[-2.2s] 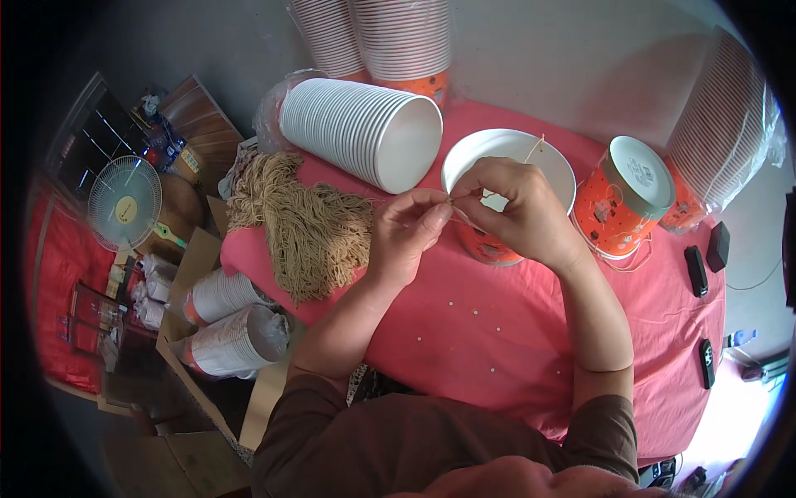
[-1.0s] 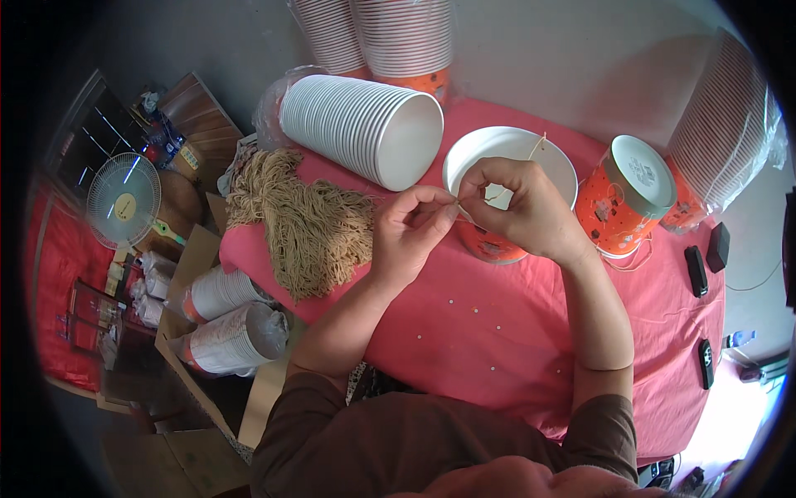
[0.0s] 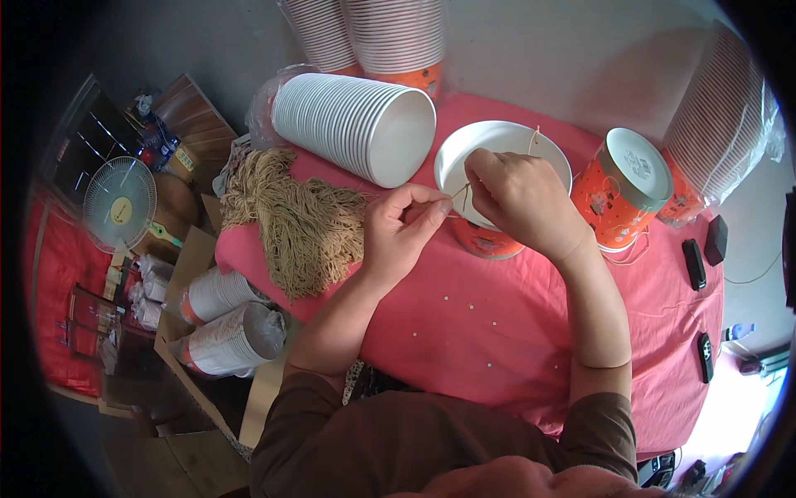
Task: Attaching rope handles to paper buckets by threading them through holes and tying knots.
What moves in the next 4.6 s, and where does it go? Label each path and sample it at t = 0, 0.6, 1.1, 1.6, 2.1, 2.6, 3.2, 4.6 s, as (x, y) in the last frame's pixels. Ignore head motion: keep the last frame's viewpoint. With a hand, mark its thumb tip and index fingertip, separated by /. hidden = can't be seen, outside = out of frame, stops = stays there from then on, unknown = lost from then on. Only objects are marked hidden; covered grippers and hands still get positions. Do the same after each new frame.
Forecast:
orange paper bucket: (501, 182) (501, 182) (501, 182) (501, 182) (501, 182) (501, 182) (501, 182) (481, 180)
tan rope handle: (463, 189) (527, 150) (453, 215) (453, 217) (480, 174) (504, 162) (507, 162) (469, 145)
left hand: (446, 206)/(445, 199) (446, 208)/(447, 198) (441, 203)/(453, 201) (446, 209)/(451, 203) (455, 210)/(453, 207) (457, 214)/(456, 212) (459, 214)/(458, 209) (400, 161)/(415, 170)
right hand: (482, 183)/(486, 176) (461, 208)/(465, 193) (472, 198)/(474, 188) (466, 201)/(470, 190) (509, 152)/(512, 147) (554, 118)/(555, 112) (554, 120)/(554, 112) (549, 230)/(535, 171)

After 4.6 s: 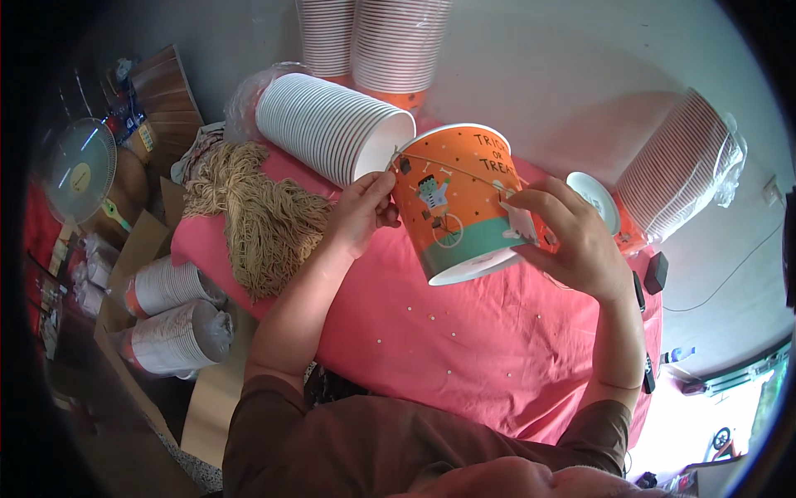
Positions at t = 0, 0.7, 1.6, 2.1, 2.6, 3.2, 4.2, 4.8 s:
orange paper bucket: (463, 203) (603, 189) (569, 222) (569, 222) (575, 218) stops
tan rope handle: (458, 172) (590, 243) (553, 271) (553, 271) hidden hidden hidden hidden
orange paper bucket: (383, 143) (383, 143) (383, 143) (383, 143) (383, 143) (384, 144) (422, 175) (443, 178)
left hand: (384, 176)/(395, 186) (411, 200)/(416, 194) (422, 213)/(427, 212) (419, 209)/(426, 209) (354, 168)/(348, 161) (352, 164)/(346, 157) (365, 171)/(358, 159) (427, 226)/(390, 147)
right hand: (517, 251)/(515, 201) (661, 175)/(655, 168) (619, 216)/(612, 206) (618, 212)/(614, 204) (535, 205)/(541, 187) (358, 157)/(355, 167) (474, 190)/(465, 179) (450, 233)/(447, 216)

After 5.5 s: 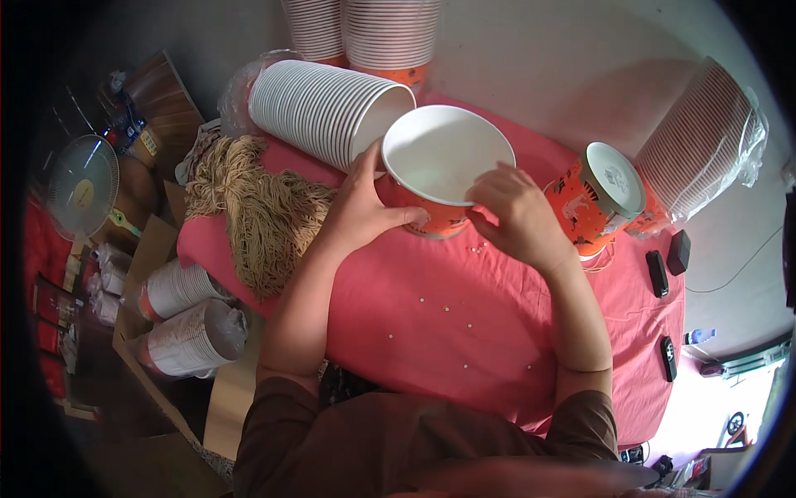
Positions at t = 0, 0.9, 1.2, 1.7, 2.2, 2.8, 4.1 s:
orange paper bucket: (445, 169) (458, 173) (458, 178) (453, 176) (458, 181) (460, 181) (478, 187)
left hand: (423, 214)/(388, 136) (412, 204)/(408, 184) (415, 202)/(419, 169) (415, 194)/(414, 184) (408, 187)/(411, 176) (410, 189)/(414, 177) (423, 201)/(421, 185)
right hand: (477, 214)/(476, 200) (502, 205)/(504, 196) (499, 204)/(491, 199) (505, 204)/(498, 196) (501, 214)/(488, 201) (494, 221)/(487, 215) (484, 239)/(466, 214)

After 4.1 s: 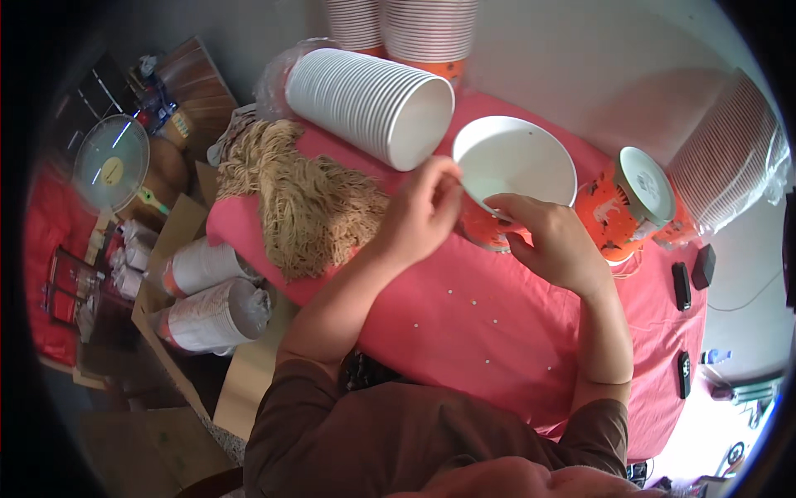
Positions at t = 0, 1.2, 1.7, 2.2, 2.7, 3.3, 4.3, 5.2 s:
tan rope handle: hidden hidden hidden hidden (474, 200) (483, 207) (475, 211) (493, 204)
left hand: (457, 191)/(456, 176) (333, 206)/(331, 204) (331, 203)/(329, 198) (485, 254)/(483, 248) (458, 202)/(466, 193) (465, 213)/(469, 202) (477, 211)/(471, 210) (489, 210)/(478, 209)
right hand: (515, 234)/(498, 207) (517, 223)/(505, 209) (510, 228)/(504, 209) (502, 230)/(505, 208) (499, 221)/(500, 189) (509, 224)/(510, 208) (512, 206)/(507, 192) (506, 195)/(498, 200)

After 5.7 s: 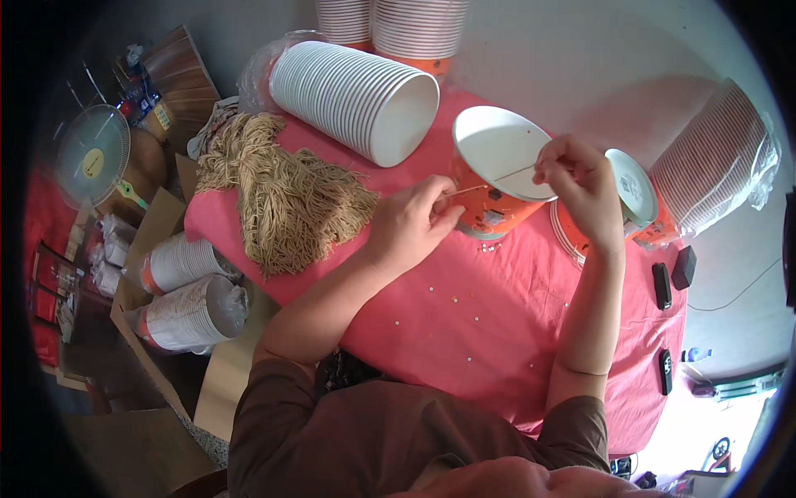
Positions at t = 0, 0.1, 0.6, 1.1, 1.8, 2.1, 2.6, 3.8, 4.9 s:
tan rope handle: (498, 181) (505, 185) (520, 190) (501, 215) (506, 260) (512, 272) (511, 274) (512, 287) (495, 269)
left hand: (457, 210)/(448, 193) (450, 204)/(444, 190) (431, 205)/(425, 200) (443, 214)/(454, 213) (454, 216)/(456, 213) (456, 226)/(457, 223) (463, 260)/(474, 254) (462, 234)/(470, 218) (455, 218)/(456, 212)
right hand: (547, 167)/(545, 166) (561, 157)/(555, 158) (688, 167)/(680, 157) (760, 280)/(747, 291) (507, 219)/(518, 215) (501, 219)/(507, 216) (496, 220)/(502, 217) (479, 230)/(489, 217) (495, 225)/(509, 221)

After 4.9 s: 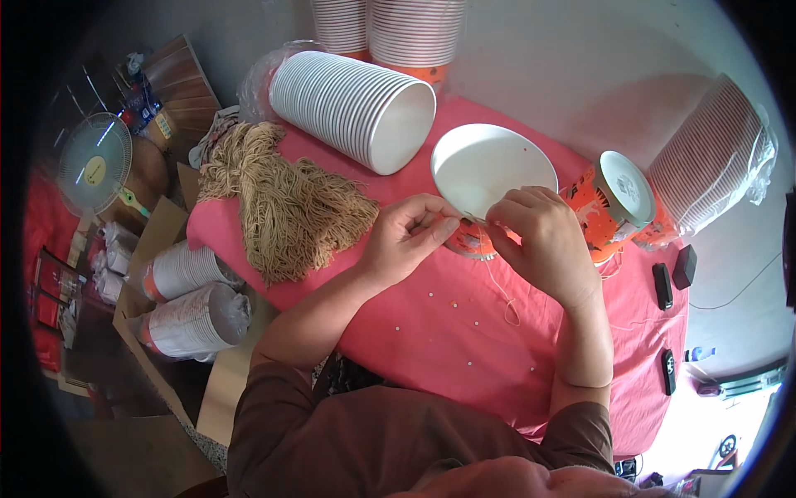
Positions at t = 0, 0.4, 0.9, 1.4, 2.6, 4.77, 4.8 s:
tan rope handle: (494, 274) (504, 281) (477, 209) (492, 209) (468, 198) (476, 239) (477, 239)
left hand: (454, 224)/(454, 218) (455, 225)/(457, 222) (447, 213)/(447, 213) (478, 207)/(478, 204) (450, 190)/(456, 192) (465, 222)/(468, 214) (465, 223)/(469, 214)
right hand: (492, 230)/(506, 225) (480, 232)/(496, 228) (505, 214)/(501, 203) (512, 205)/(507, 190) (482, 214)/(489, 200) (482, 226)/(488, 225) (481, 230)/(487, 227)

